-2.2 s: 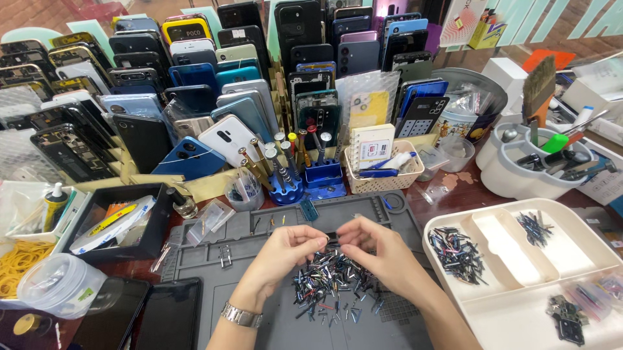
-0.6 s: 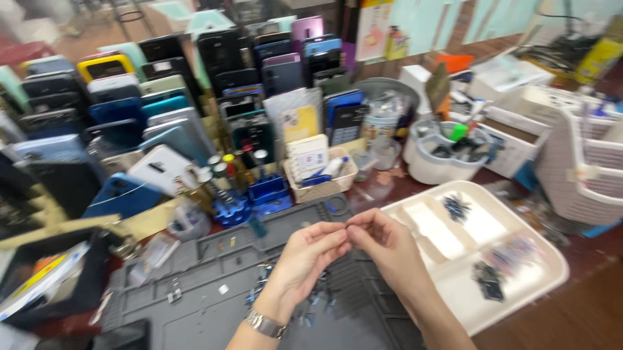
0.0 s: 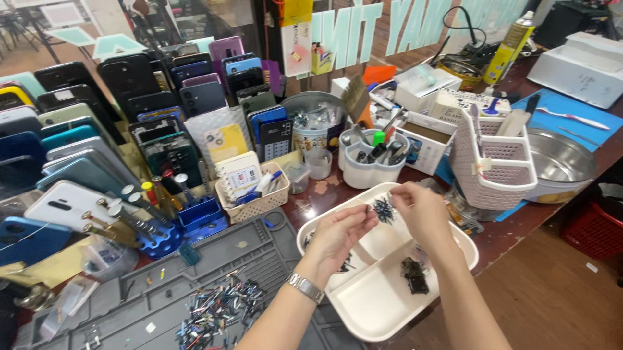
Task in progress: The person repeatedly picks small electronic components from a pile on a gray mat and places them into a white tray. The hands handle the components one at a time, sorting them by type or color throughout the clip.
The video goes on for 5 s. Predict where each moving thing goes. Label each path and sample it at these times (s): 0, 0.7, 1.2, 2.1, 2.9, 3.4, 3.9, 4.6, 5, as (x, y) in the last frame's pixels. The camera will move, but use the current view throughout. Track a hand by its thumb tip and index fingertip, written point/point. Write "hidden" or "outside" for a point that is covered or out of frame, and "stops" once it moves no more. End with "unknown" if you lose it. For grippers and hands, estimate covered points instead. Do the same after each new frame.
small dark phone side button: (369, 208) (327, 239) (312, 255) hidden hidden hidden hidden hidden hidden
small dark phone side button: hidden hidden hidden hidden hidden (199, 288) (198, 283) (282, 245) (325, 226)
left hand: (360, 214)/(367, 208) (279, 202)/(319, 206) (285, 209)/(317, 208) (293, 225)/(293, 206) (198, 316)/(193, 313) (193, 292)/(201, 297) (190, 290)/(199, 293) (247, 272)/(256, 270) (324, 229)/(323, 224)
right hand: (393, 198)/(394, 192) (329, 240)/(331, 232) (313, 261)/(318, 253) (330, 247)/(333, 239) (209, 294)/(209, 289) (203, 290)/(202, 288) (204, 286)/(202, 284) (278, 256)/(284, 251) (331, 231)/(330, 232)

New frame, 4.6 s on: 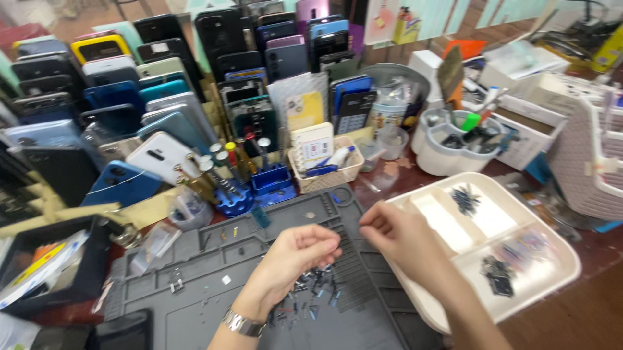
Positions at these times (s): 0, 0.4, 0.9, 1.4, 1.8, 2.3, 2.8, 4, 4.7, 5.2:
small dark phone side button: (365, 222) (412, 209) (474, 188) hidden hidden hidden hidden hidden hidden hidden
left hand: (332, 242)/(338, 242) (410, 212)/(408, 207) (470, 188)/(467, 188) (459, 186)/(456, 184) (340, 206)/(341, 203) (306, 272)/(301, 259) (301, 261)/(298, 258) (298, 244)/(301, 247) (298, 246)/(305, 248) (304, 249)/(310, 247)
right hand: (364, 232)/(368, 228) (420, 216)/(415, 216) (485, 193)/(485, 193) (491, 192)/(486, 186) (369, 227)/(368, 215) (318, 272)/(321, 255) (314, 253)/(318, 255) (311, 250)/(306, 237) (312, 246)/(308, 244) (316, 243)/(313, 243)

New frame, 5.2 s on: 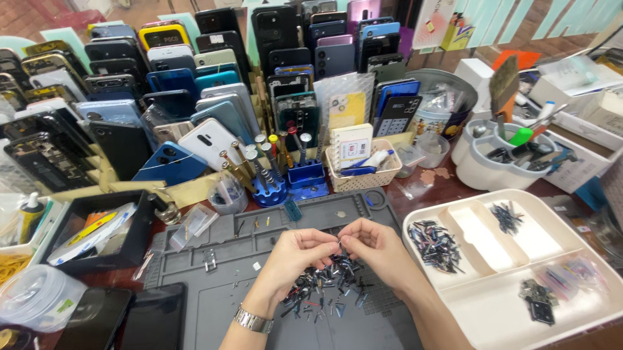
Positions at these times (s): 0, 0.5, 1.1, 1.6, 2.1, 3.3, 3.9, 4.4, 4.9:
small silvery phone side button: (339, 240) (443, 226) hidden hidden hidden hidden hidden hidden hidden
small dark phone side button: hidden hidden hidden hidden hidden hidden (306, 249) (326, 231) (316, 240)
left hand: (332, 245)/(337, 243) (434, 232)/(432, 226) (389, 232)/(385, 223) (304, 258)/(302, 252) (310, 263)/(306, 255) (294, 270)/(292, 263) (301, 250)/(304, 248) (314, 268)/(308, 258) (311, 244)/(314, 246)
right hand: (344, 240)/(340, 240) (452, 226)/(449, 226) (427, 230)/(430, 226) (333, 260)/(330, 250) (323, 264)/(327, 255) (310, 269)/(313, 262) (305, 259)/(309, 248) (328, 237)/(325, 230) (322, 245)/(314, 239)

